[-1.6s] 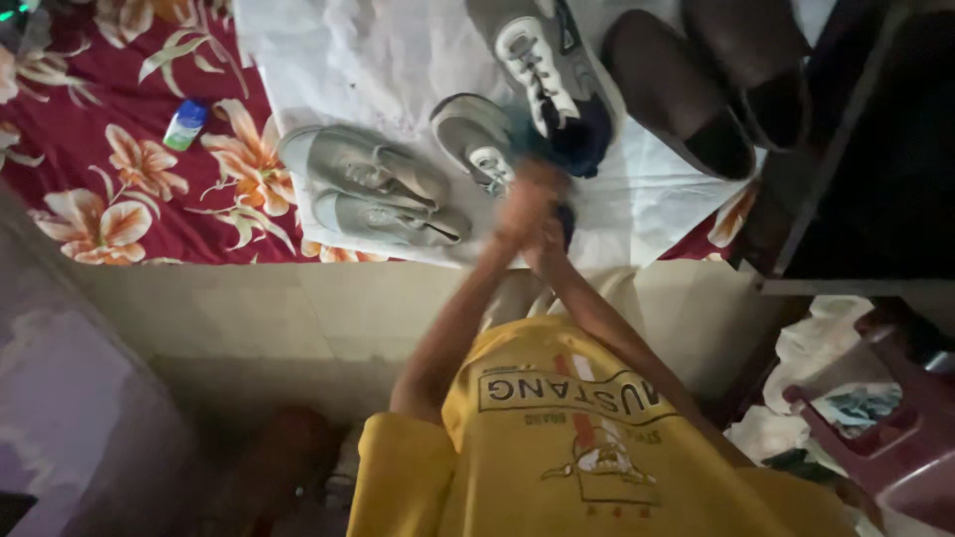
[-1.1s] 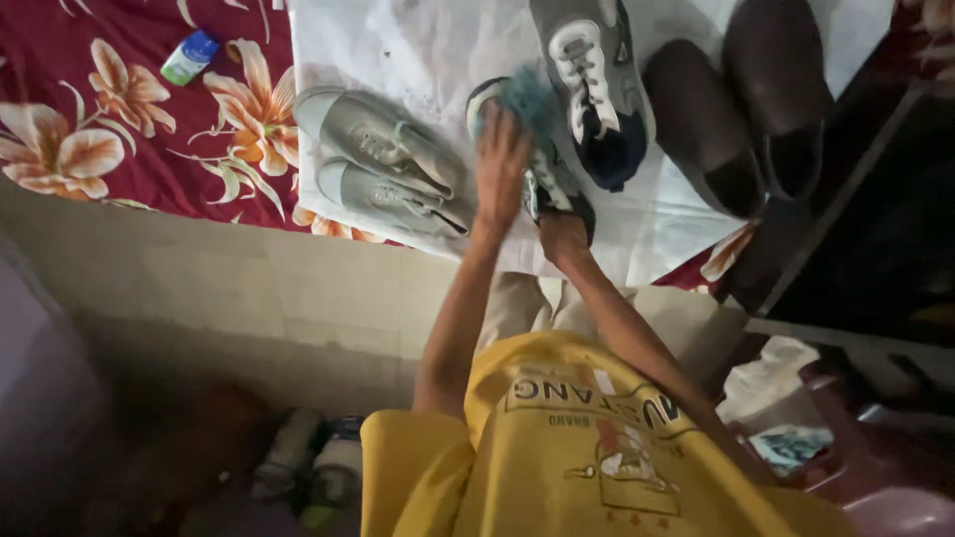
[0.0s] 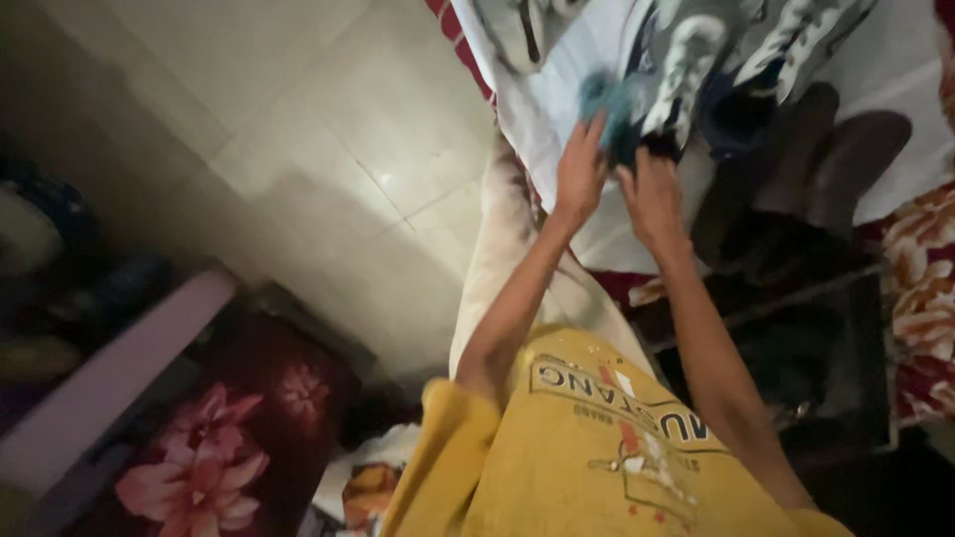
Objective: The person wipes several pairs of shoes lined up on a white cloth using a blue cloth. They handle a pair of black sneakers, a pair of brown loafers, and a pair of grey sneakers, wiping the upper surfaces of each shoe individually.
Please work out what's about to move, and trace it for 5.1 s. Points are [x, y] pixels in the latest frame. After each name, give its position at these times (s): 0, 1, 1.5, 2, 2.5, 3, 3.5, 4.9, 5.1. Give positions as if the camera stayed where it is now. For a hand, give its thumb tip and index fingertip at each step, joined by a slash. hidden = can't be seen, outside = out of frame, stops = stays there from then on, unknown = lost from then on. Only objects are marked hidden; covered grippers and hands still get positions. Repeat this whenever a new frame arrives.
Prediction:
blue cloth: [606, 107] [694, 134] [675, 102] [702, 129] [636, 82] [640, 79] [590, 83] [685, 137] outside
grey and navy sneaker with white laces: [680, 67] [655, 122] [715, 162] [733, 150] [726, 150] [721, 153] [722, 130] [624, 74] [630, 83]
left hand: [594, 159]/[596, 113] [667, 179]/[679, 160] [663, 124]/[653, 96] [648, 122]/[646, 95] [647, 116]/[649, 101] [654, 111]/[646, 80] [593, 100]/[588, 75] [667, 145]/[689, 138] [716, 16]/[714, 3]
right hand: [618, 167]/[635, 148] [706, 140]/[681, 122] [675, 210]/[721, 174] [744, 183]/[733, 167] [744, 200]/[735, 184] [748, 196]/[736, 182] [753, 173]/[738, 156] [553, 142]/[549, 132] [553, 140]/[547, 133]

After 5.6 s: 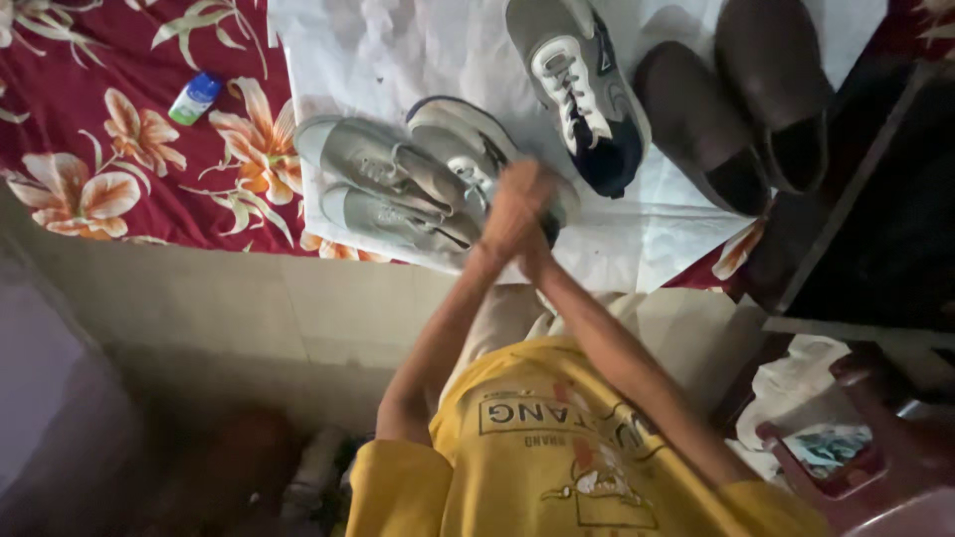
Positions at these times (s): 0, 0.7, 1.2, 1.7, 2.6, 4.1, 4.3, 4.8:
blue cloth: [549, 185] [459, 118] [588, 124] [606, 151] [548, 81] [572, 35] [560, 28] [530, 10]
grey and navy sneaker with white laces: [579, 92] [567, 88] [604, 155] [611, 145] [618, 150] [548, 104] [531, 106] [550, 108]
left hand: [519, 178]/[529, 154] [465, 146]/[449, 96] [575, 151]/[577, 104] [580, 147]/[584, 121] [543, 123]/[548, 72] [570, 90]/[580, 77] [583, 101]/[580, 84] [523, 69]/[541, 42]
right hand: [507, 229]/[502, 221] [592, 194]/[593, 171] [696, 120]/[673, 162] [732, 108]/[705, 149] [721, 113]/[701, 153] [542, 183]/[543, 156] [542, 181]/[547, 145] [547, 187]/[556, 142]

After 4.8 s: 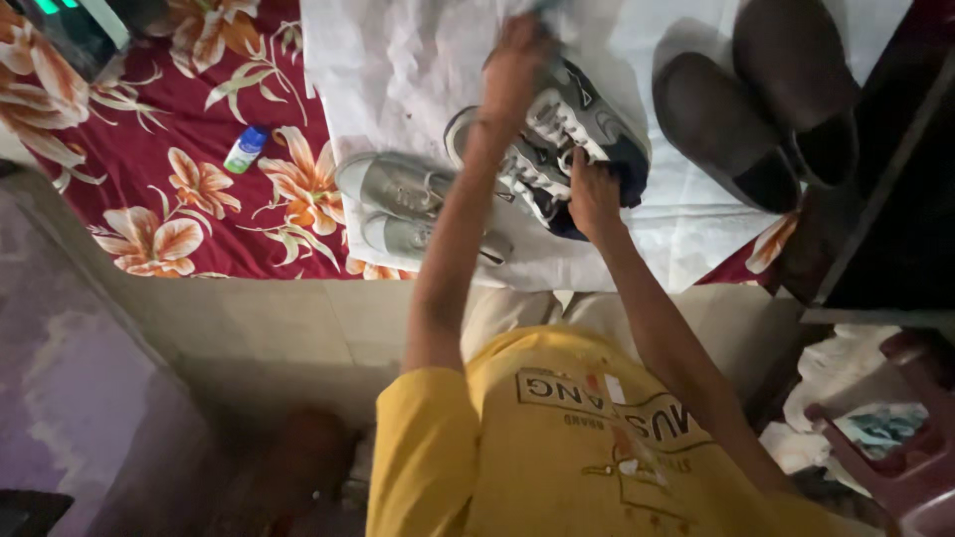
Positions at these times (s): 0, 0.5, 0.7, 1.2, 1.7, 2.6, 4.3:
blue cloth: [543, 30] [546, 59] [499, 108] [551, 111] [569, 116] [567, 151] [398, 193]
grey and navy sneaker with white laces: [576, 116] [602, 124] [596, 126] [605, 136] [611, 137] [596, 132] [537, 112]
left hand: [542, 84]/[556, 57] [558, 118]/[587, 83] [535, 150]/[558, 108] [573, 124]/[591, 91] [584, 124]/[599, 95] [554, 171]/[565, 143] [421, 390]/[407, 379]
right hand: [578, 192]/[581, 148] [602, 197]/[606, 155] [602, 198]/[604, 158] [609, 201]/[611, 164] [613, 206]/[613, 167] [605, 209]/[607, 157] unknown

